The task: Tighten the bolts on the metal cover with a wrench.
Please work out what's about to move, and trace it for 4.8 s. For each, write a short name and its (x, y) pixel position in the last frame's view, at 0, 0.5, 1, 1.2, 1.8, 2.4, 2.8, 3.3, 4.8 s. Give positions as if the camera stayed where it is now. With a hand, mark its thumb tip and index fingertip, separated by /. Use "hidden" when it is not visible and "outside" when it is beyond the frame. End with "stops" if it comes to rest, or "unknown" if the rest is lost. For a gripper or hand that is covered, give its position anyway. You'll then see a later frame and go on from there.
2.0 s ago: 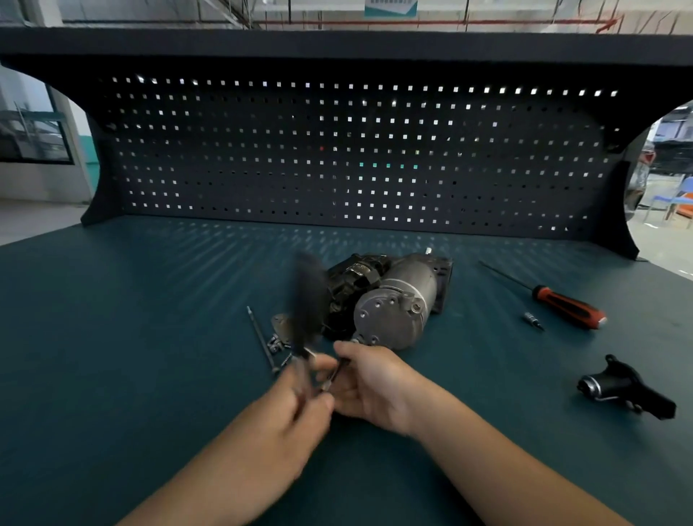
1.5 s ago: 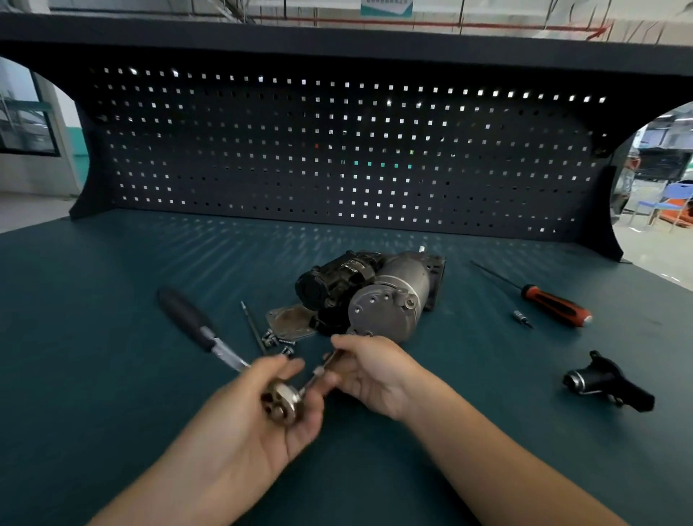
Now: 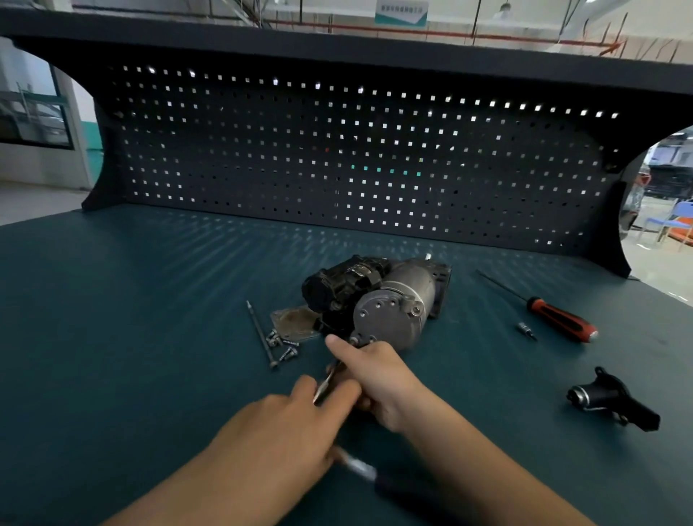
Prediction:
ratchet wrench with black handle: (363, 470) (270, 325) (227, 350) (361, 428) (288, 324) (272, 326) (243, 346) (346, 422) (244, 338)
left hand: (342, 422)/(371, 376) (312, 369)/(327, 339) (308, 353)/(316, 355) (342, 402)/(343, 383) (319, 325)/(324, 347) (306, 336)/(318, 337) (296, 345)/(322, 360) (340, 384)/(346, 357) (314, 371)/(329, 369)
right hand: (326, 340)/(333, 367) (332, 340)/(331, 363) (332, 340)/(325, 361) (328, 338)/(333, 371) (328, 338)/(335, 374) (332, 336)/(341, 379) (331, 341)/(330, 366) (332, 344)/(332, 368) (329, 338)/(318, 362)

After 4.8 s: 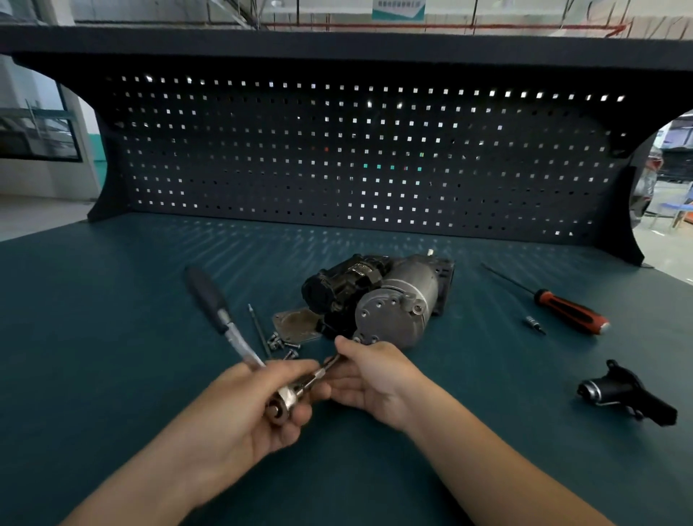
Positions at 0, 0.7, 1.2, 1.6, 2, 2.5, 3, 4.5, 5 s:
ratchet wrench with black handle: (240, 343) (316, 357) (221, 354) (338, 426) (267, 353) (215, 366) (288, 346) (208, 359) (322, 380)
left hand: (313, 373)/(329, 371) (309, 381)/(328, 368) (316, 368)/(324, 364) (320, 386)/(335, 371) (305, 397)/(322, 371) (301, 361)/(307, 358) (295, 370)/(316, 318) (293, 349)/(296, 339) (306, 382)/(334, 396)
right hand: (329, 339)/(319, 364) (326, 343)/(314, 364) (339, 336)/(341, 370) (418, 278)/(424, 273) (427, 267)/(428, 273) (384, 304)/(397, 269) (382, 301)/(410, 268) (373, 301)/(407, 261) (377, 311)/(395, 277)

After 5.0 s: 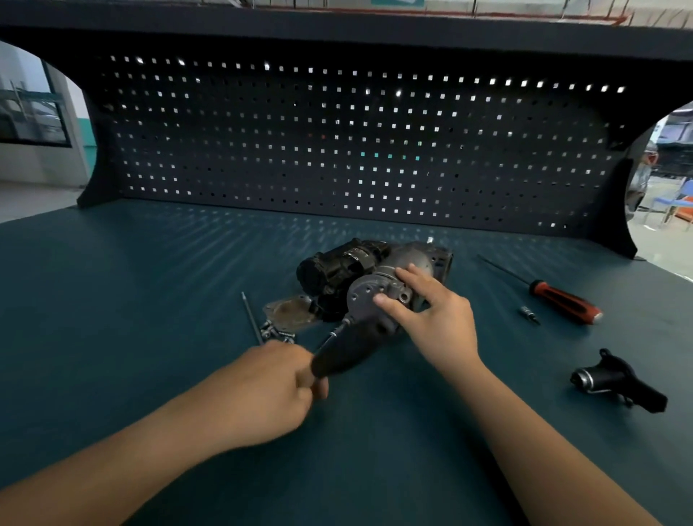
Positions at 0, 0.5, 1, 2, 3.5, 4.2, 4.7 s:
ratchet wrench with black handle: (318, 367) (232, 328) (215, 335) (237, 334) (226, 335) (182, 325) (103, 274)
left hand: (302, 369)/(330, 383) (301, 392)/(341, 387) (301, 348)/(310, 320) (326, 365)/(345, 338) (302, 391)/(313, 394) (261, 412)/(277, 394) (168, 267)/(169, 256)
right hand: (373, 299)/(392, 266) (379, 293)/(398, 263) (381, 284)/(404, 258) (385, 290)/(405, 262) (381, 297)/(403, 268) (379, 293)/(401, 264) (251, 354)/(277, 357)

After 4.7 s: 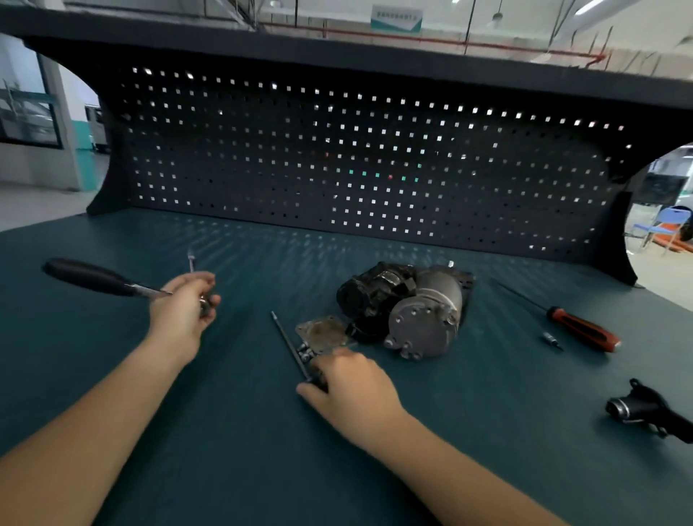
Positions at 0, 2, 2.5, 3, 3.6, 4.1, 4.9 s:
ratchet wrench with black handle: (146, 291) hidden (172, 307) (171, 305) (174, 306) stops
long metal bolt: (290, 346) hidden (447, 386) (463, 372) (453, 326) (462, 292) (459, 302)

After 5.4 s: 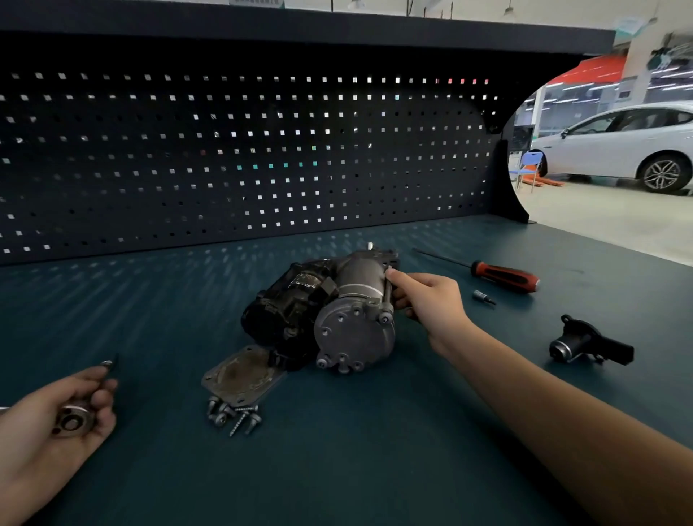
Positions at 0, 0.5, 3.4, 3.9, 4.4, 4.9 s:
ratchet wrench with black handle: (9, 412) (3, 412) (217, 474) (221, 485) outside (356, 428)
left hand: (94, 378)/(97, 366) (96, 378)/(99, 366) (348, 474)/(359, 471) (365, 464)/(369, 446) (376, 421)/(400, 388) (341, 405)/(370, 324)
right hand: (385, 269)/(385, 283) (383, 268)/(382, 281) (368, 337)/(348, 345) (370, 327)/(359, 348) (362, 325)/(352, 356) (364, 320)/(366, 374)

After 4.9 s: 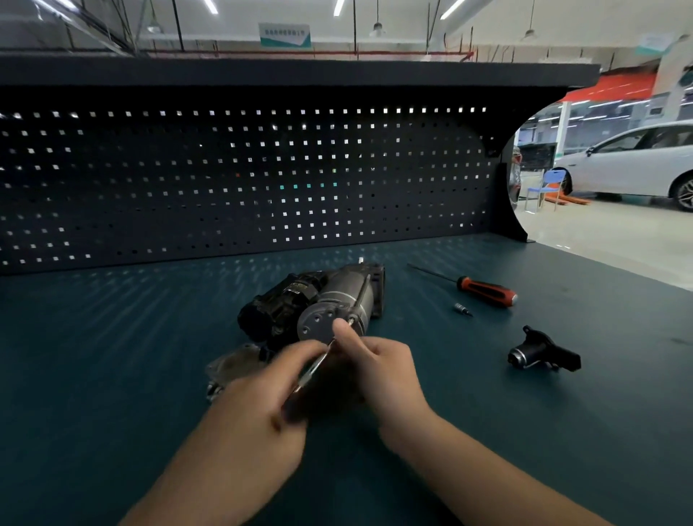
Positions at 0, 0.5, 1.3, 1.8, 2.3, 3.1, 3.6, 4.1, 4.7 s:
ratchet wrench with black handle: (309, 399) (194, 410) (360, 509) (268, 348) (214, 396) (355, 378) (213, 381) (291, 370) (280, 318)
left hand: (301, 383)/(324, 319) (349, 417)/(346, 396) (335, 421)/(343, 330) (319, 381)/(336, 330) (336, 357)/(352, 349) (339, 372)/(352, 375) (191, 279)/(212, 290) (237, 197)/(280, 229) (264, 226)/(299, 255)
right hand: (332, 320)/(328, 363) (333, 324)/(319, 357) (326, 325)/(324, 358) (333, 320)/(323, 359) (332, 323)/(325, 344) (335, 317)/(360, 354) (328, 324)/(326, 351) (324, 328)/(318, 340) (318, 300)/(298, 316)

